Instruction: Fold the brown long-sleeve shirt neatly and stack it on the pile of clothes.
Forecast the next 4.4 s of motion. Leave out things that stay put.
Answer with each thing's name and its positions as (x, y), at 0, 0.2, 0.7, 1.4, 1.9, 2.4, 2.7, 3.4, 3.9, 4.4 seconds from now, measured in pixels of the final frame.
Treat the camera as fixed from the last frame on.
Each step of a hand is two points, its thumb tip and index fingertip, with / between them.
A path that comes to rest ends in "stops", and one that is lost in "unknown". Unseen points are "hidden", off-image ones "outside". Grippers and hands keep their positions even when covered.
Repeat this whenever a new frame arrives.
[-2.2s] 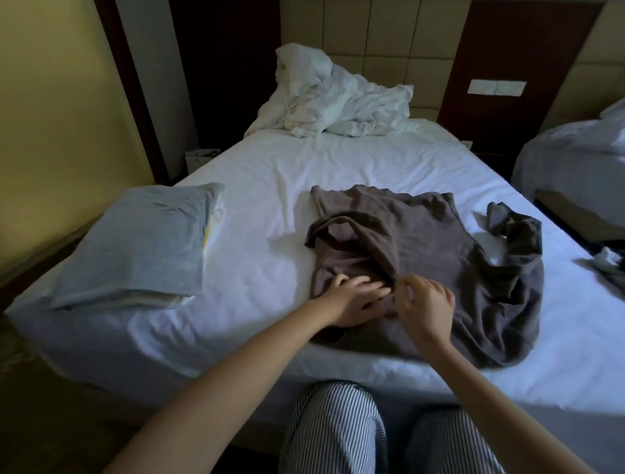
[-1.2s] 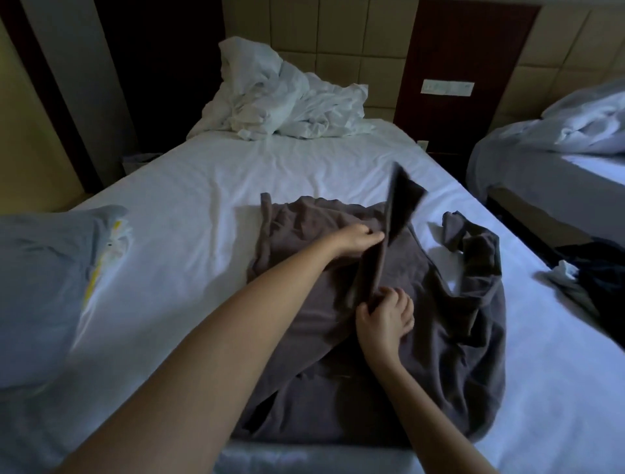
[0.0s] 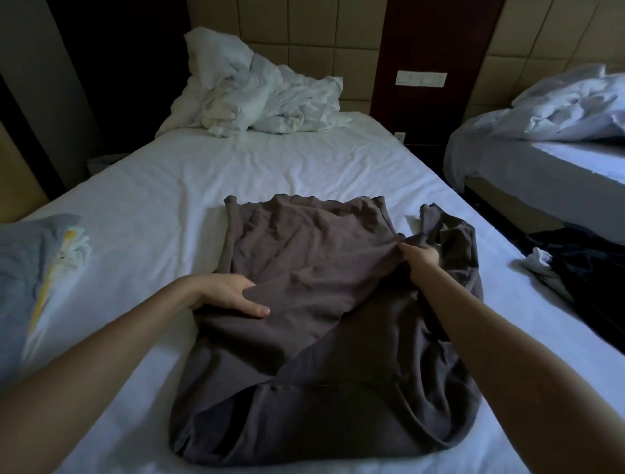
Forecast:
brown long-sleeve shirt: (322, 318) (323, 316) (344, 303) (324, 315) (324, 313) (331, 314) (328, 316) (325, 309) (317, 315) (308, 311)
left hand: (273, 314)/(269, 311) (298, 253)/(293, 262) (357, 194)/(357, 195) (262, 274)/(257, 256) (239, 339)/(233, 318) (263, 347)/(263, 315) (277, 330)/(278, 315) (448, 267)/(451, 271) (338, 281)/(343, 286) (373, 266)/(372, 262)
right hand: (401, 245)/(400, 246) (399, 233)/(392, 228) (392, 199)/(393, 180) (315, 263)/(316, 246) (266, 338)/(272, 308) (287, 363)/(283, 331) (419, 339)/(423, 312) (463, 373)/(494, 320) (384, 347)/(375, 304) (394, 398)/(380, 334)

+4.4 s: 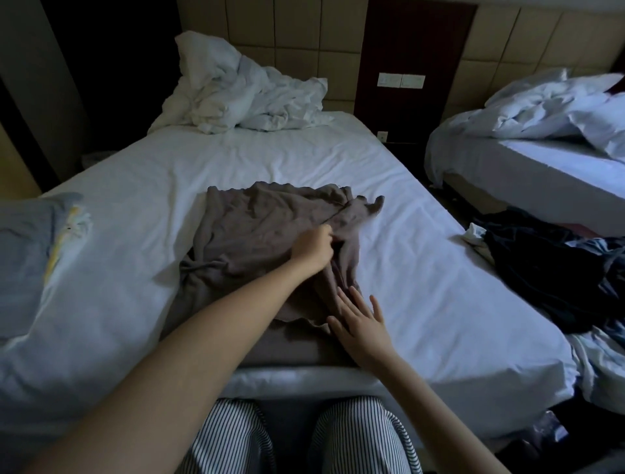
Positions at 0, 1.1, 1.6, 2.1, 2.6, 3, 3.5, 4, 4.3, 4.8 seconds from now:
brown long-sleeve shirt: (273, 266) (283, 273) (293, 273) (288, 274) (285, 276) (281, 272) (282, 276) (285, 271) (285, 278) (284, 267)
left hand: (329, 233)/(330, 231) (273, 211)/(279, 211) (258, 229)/(248, 222) (269, 254)/(300, 247) (232, 186)/(232, 194) (210, 221)/(200, 216) (210, 368)/(231, 324) (212, 327)/(224, 313) (209, 345)/(226, 337) (209, 324)/(219, 317)
right hand: (329, 317)/(331, 284) (324, 257)/(329, 250) (375, 261)/(383, 252) (365, 297)/(349, 272) (377, 310)/(346, 278) (353, 333)/(341, 288) (363, 362)/(344, 322) (373, 326)/(361, 316) (366, 371)/(360, 320) (368, 325)/(357, 310)

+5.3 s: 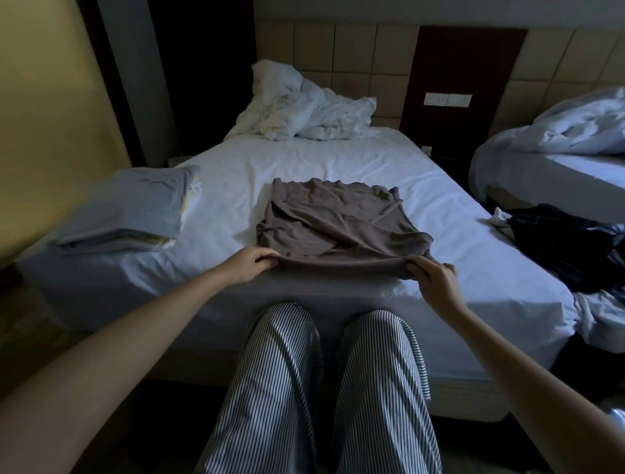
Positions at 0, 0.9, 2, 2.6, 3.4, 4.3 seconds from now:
brown long-sleeve shirt: (342, 227) (335, 228) (325, 225) (330, 216) (324, 226) (330, 225)
left hand: (274, 261)/(283, 259) (272, 185)/(273, 194) (252, 209)/(247, 209) (253, 225)/(252, 227) (256, 222)/(237, 240) (278, 223)/(254, 224)
right hand: (413, 263)/(406, 261) (394, 174)/(399, 187) (395, 211)/(397, 215) (417, 233)/(412, 238) (376, 214)/(379, 206) (362, 238)/(362, 228)

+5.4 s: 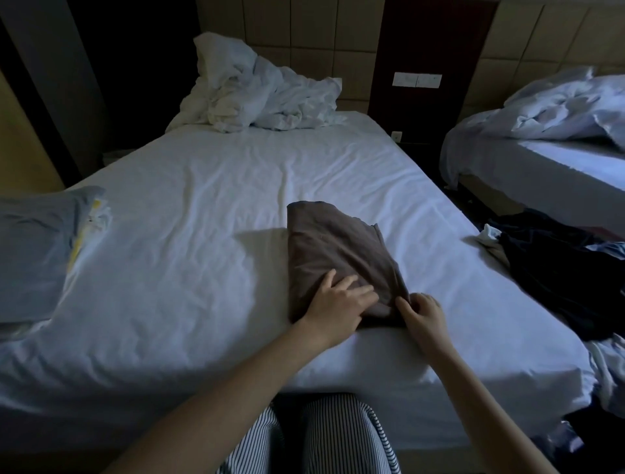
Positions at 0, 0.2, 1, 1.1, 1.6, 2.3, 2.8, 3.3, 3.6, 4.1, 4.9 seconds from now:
brown long-sleeve shirt: (340, 262) (340, 263) (340, 279) (338, 279) (341, 276) (342, 271) (303, 259) (179, 253) (62, 226) (13, 260) (42, 261)
left hand: (351, 319)/(366, 304) (312, 311)/(334, 286) (371, 253)/(359, 230) (370, 253)/(358, 231) (347, 259)/(346, 242) (323, 259)/(310, 260) (260, 256)/(253, 240) (104, 264)/(95, 220) outside outside (69, 211)/(51, 205)
right hand: (398, 300)/(412, 317) (395, 297)/(409, 314) (339, 289)/(353, 260) (337, 287)/(351, 262) (356, 276)/(364, 256) (363, 254)/(375, 263) (317, 252)/(326, 249) (179, 252)/(186, 222) (48, 208)/(67, 184) outside/(27, 198) outside

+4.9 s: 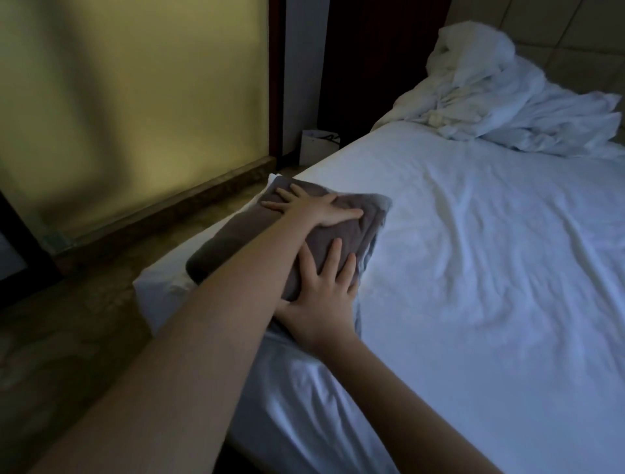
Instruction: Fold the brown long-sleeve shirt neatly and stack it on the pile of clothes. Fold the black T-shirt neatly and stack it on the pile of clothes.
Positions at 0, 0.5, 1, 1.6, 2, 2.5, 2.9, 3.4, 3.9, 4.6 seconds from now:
brown long-sleeve shirt: (293, 239) (297, 236) (301, 229) (332, 247) stops
left hand: (367, 210)/(335, 192) (267, 235)/(271, 214) (276, 249)/(273, 223) (597, 406)/(588, 377) outside outside outside outside outside outside
right hand: (256, 291)/(300, 231) (254, 297)/(298, 231) (284, 297)/(314, 238) outside outside unknown

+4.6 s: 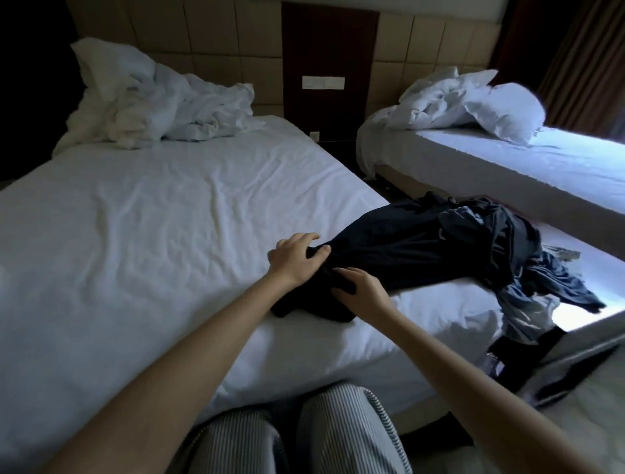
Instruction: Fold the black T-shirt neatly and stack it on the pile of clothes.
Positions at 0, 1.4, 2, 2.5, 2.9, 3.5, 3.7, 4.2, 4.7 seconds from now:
black garment: (391, 252) (410, 240) (410, 240) (410, 240) (410, 240) (411, 245) (411, 242) (436, 218) (433, 230)
charcoal-black T-shirt: (498, 237) (520, 226) (499, 224) (337, 250) (278, 278) (286, 275) (295, 272) (315, 249) (311, 259)
left hand: (326, 244)/(317, 234) (503, 241)/(481, 226) (420, 196)/(416, 203) (253, 229)/(258, 236) (220, 230)/(237, 239) (317, 289)/(305, 254) (312, 266)/(304, 260) (344, 230)/(336, 222) (339, 253)/(322, 225)
right hand: (333, 287)/(331, 270) (500, 260)/(510, 249) (509, 246)/(524, 236) (371, 263)/(364, 248) (231, 288)/(222, 266) (344, 303)/(361, 267) (352, 287)/(368, 256) (403, 245)/(408, 222) (354, 261)/(358, 234)

